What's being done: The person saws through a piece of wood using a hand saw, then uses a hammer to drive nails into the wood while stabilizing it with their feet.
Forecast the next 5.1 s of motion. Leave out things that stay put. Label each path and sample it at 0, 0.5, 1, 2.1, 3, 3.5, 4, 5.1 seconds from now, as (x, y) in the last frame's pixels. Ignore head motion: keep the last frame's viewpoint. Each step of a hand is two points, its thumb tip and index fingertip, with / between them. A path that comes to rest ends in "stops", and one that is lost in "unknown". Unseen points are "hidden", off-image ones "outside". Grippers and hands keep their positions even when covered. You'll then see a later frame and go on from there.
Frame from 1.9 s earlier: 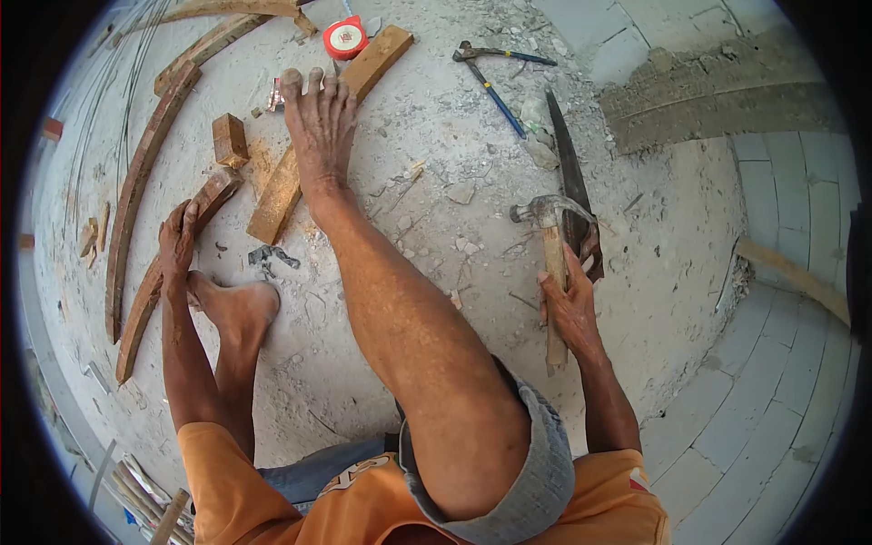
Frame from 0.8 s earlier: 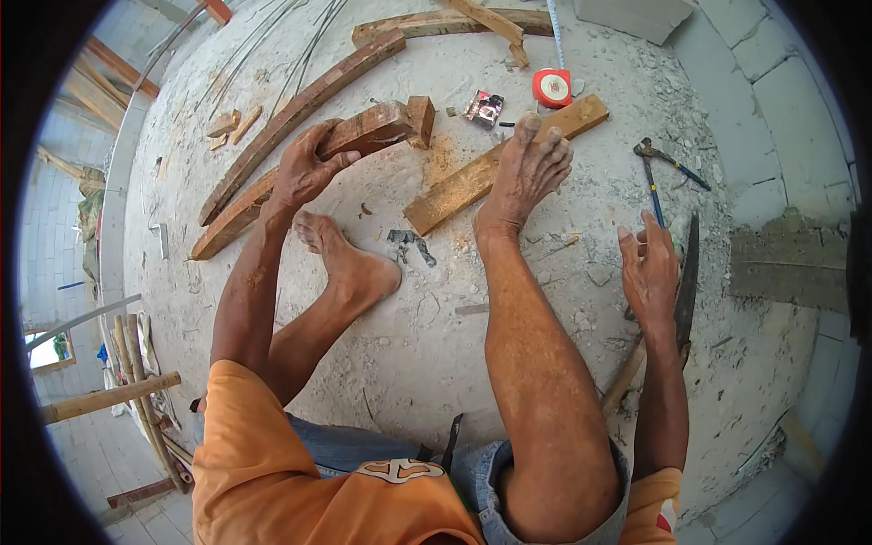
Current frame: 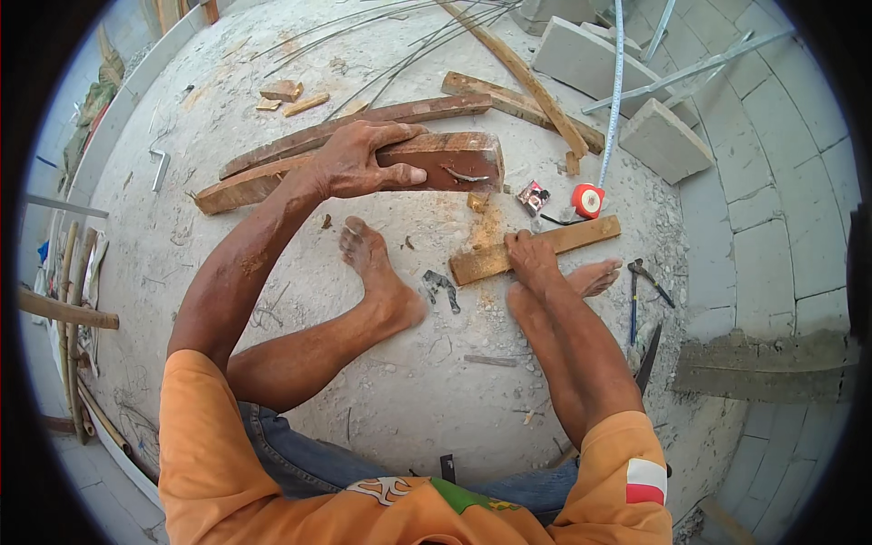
reddish-brown wooden beam with bent nails in one end: (334, 166) (330, 183) (288, 222) (293, 239) (305, 250) (289, 241) stops
short light-brown wooden plank: (535, 249) (517, 262) (414, 274) (416, 274) (428, 277) (419, 273) stops
left hand: (422, 184)/(415, 133) (418, 192)/(416, 162) (398, 216)/(380, 211) (373, 210)/(360, 224) (381, 237)/(367, 247) (374, 222)/(366, 208) (376, 207)/(370, 185) (544, 249)/(565, 233)
right hand: (518, 252)/(512, 234) (495, 304)/(489, 287) (421, 304)/(405, 297) (423, 308)/(404, 287) (443, 307)/(420, 285) (623, 397)/(627, 380) (542, 437)/(548, 424) (489, 424)/(490, 421)

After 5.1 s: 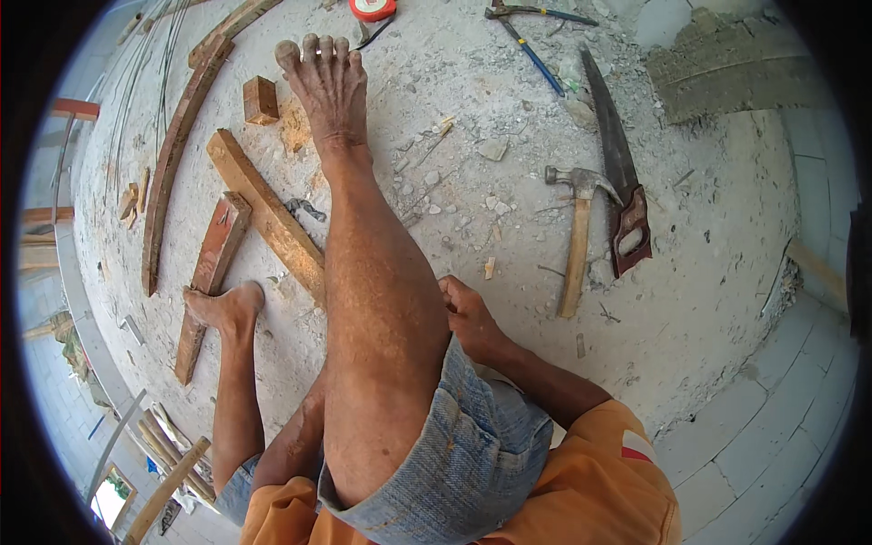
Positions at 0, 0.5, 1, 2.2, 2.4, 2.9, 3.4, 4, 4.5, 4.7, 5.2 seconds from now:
claw hammer with wooden handle: (580, 234) (580, 234) (580, 234) hidden hidden (693, 49) (208, 208) (212, 295) (214, 286) (249, 267) (290, 246)
long metal nails: hidden hidden (296, 284) (286, 254) (286, 254) (289, 257) (289, 253) (288, 248) (293, 242) (292, 243) (302, 245)
left hand: (337, 90)/(342, 55) (329, 266)/(321, 254) (299, 281)/(305, 286) (289, 273)/(296, 276) (292, 273)/(301, 276) (295, 268)/(297, 269) (296, 266)/(301, 266) (294, 261)/(298, 263) (299, 259)/(311, 261) (296, 255)/(306, 257) (300, 260)/(304, 257)
right hand: (432, 304)/(432, 300) (415, 262)/(407, 249) (449, 154)/(442, 144) (279, 47)/(347, 19) (283, 45)/(347, 22) (666, 66)/(677, 46) (254, 217)/(230, 170) (262, 273)/(207, 266) (262, 269)/(215, 253) (295, 255)/(253, 236) (333, 247)/(299, 222)

